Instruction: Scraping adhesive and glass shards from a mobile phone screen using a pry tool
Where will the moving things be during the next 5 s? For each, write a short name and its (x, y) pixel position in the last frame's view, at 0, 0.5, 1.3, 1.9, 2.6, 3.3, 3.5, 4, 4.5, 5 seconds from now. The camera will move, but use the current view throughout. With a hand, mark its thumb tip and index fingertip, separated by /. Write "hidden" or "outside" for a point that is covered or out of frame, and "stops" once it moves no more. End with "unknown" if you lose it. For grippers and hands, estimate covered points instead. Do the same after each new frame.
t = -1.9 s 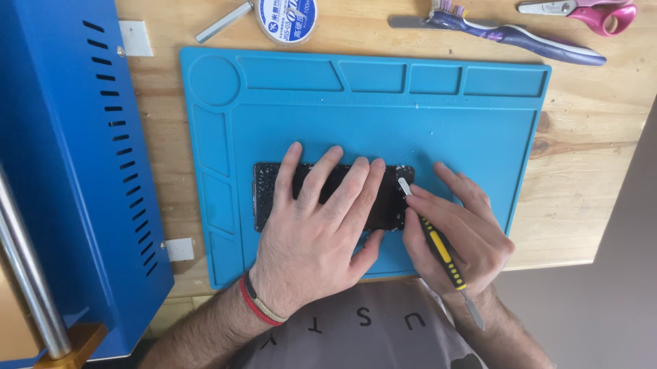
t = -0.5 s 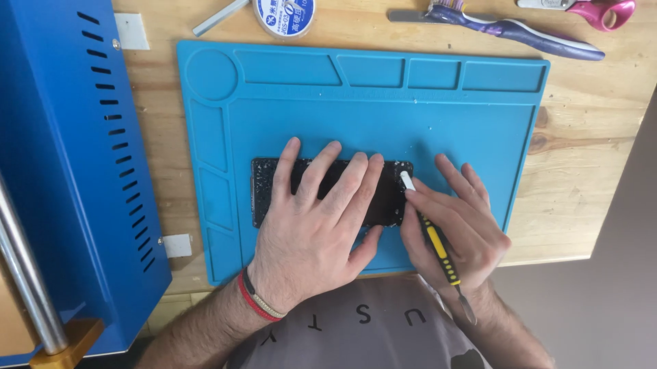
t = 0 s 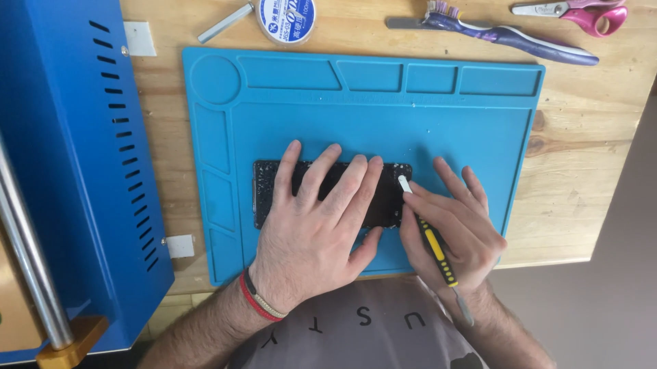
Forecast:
yellow and black pry tool: (436, 248) (442, 258) (441, 261) (436, 251) (526, 235) (497, 159) (506, 156) (514, 160) (455, 243) (435, 249)
right hand: (410, 203)/(405, 201) (415, 208)/(409, 214) (415, 209)/(409, 217) (410, 197)/(405, 200) (453, 205)/(460, 187) (420, 171)/(448, 166) (423, 166)/(457, 160) (441, 172)/(457, 167) (426, 212)/(420, 190) (413, 210)/(402, 202)

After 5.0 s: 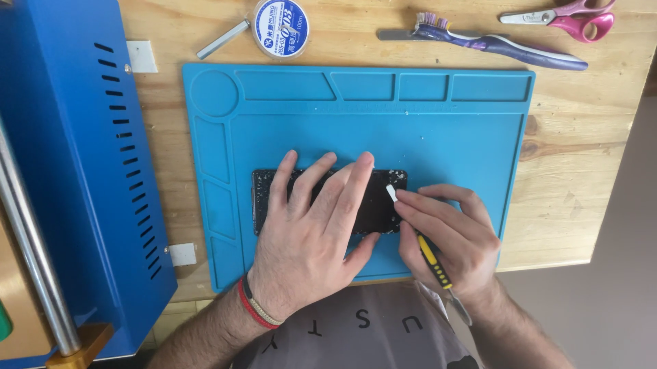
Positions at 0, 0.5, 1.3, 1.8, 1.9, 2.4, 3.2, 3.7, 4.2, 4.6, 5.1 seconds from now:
yellow and black pry tool: (429, 253) (430, 247) (425, 240) (427, 242) (428, 252) (427, 245) (427, 243) (426, 242) (426, 243) (430, 256) (432, 256)
right hand: (407, 216)/(396, 208) (410, 208)/(400, 199) (406, 201)/(396, 193) (408, 204)/(397, 198) (407, 211)/(395, 208) (407, 204)/(397, 199) (407, 202)/(396, 196) (404, 203)/(395, 194) (403, 205)/(392, 197) (405, 214)/(392, 211) (407, 212)/(395, 214)

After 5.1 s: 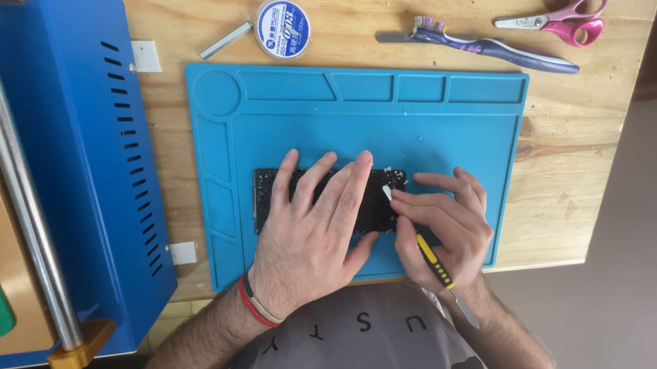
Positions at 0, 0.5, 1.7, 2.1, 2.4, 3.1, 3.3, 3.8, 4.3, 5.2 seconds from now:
yellow and black pry tool: (429, 255) (423, 244) (422, 239) (426, 246) (428, 250) (428, 242) (428, 238) (428, 245) (427, 253) (419, 238)
right hand: (405, 212)/(393, 214) (399, 205)/(390, 201) (398, 203)/(389, 194) (402, 204)/(393, 201) (402, 207)/(392, 203) (403, 203)/(392, 195) (400, 202)/(390, 191) (401, 204)/(391, 199) (396, 211)/(388, 209) (393, 205)/(384, 192)

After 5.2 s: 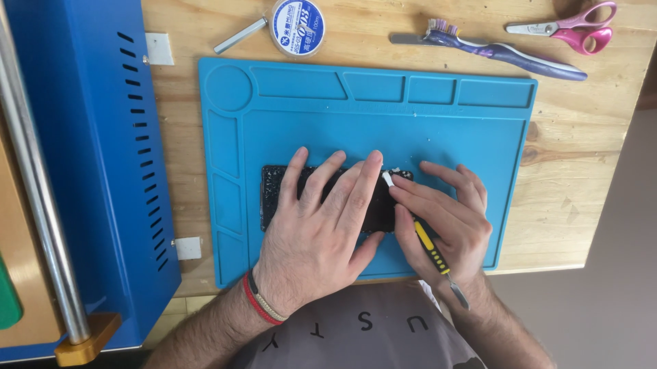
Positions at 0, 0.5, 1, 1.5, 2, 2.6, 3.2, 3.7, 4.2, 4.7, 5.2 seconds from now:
yellow and black pry tool: (425, 239) (428, 247) (430, 248) (430, 248) (437, 251) (426, 241) (421, 239) (422, 238) (423, 237) (424, 238) (499, 236)
right hand: (400, 205)/(391, 192) (403, 205)/(394, 202) (403, 204)/(395, 201) (404, 204)/(395, 201) (409, 205)/(402, 202) (396, 202)/(389, 194) (393, 202)/(386, 191) (394, 202)/(385, 190) (395, 198)/(386, 191) (393, 200)/(386, 191) (487, 254)/(450, 223)

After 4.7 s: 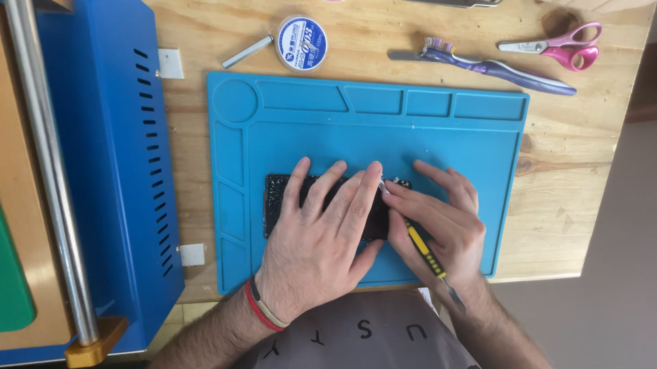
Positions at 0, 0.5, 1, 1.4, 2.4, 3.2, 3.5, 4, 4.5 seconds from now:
yellow and black pry tool: (422, 245) (494, 242) (395, 113) (382, 123) (385, 125) (378, 130) stops
right hand: (391, 208)/(385, 199) (483, 260)/(447, 230) (389, 182)/(386, 151) (378, 181)/(384, 155) (381, 184)/(389, 157) (385, 191)/(398, 159) (385, 192)/(401, 157) (384, 191)/(389, 164) (382, 191)/(387, 165)

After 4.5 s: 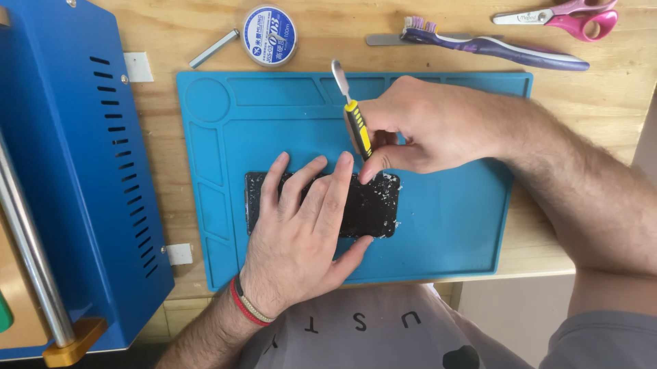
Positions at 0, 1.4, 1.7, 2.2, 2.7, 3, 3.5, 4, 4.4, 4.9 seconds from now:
yellow and black pry tool: (356, 124) (359, 127) (359, 140) (364, 142) (360, 147) (359, 141) (360, 139) (363, 146) (365, 162) (367, 166)
right hand: (364, 185)/(368, 158) (369, 188)/(381, 157) (376, 192)/(384, 166) (379, 191)/(396, 164) (375, 196)/(392, 172) (370, 192)/(375, 168) (367, 193)/(382, 167) (369, 200)/(366, 179) (381, 207)/(386, 189) (382, 213)/(388, 194)

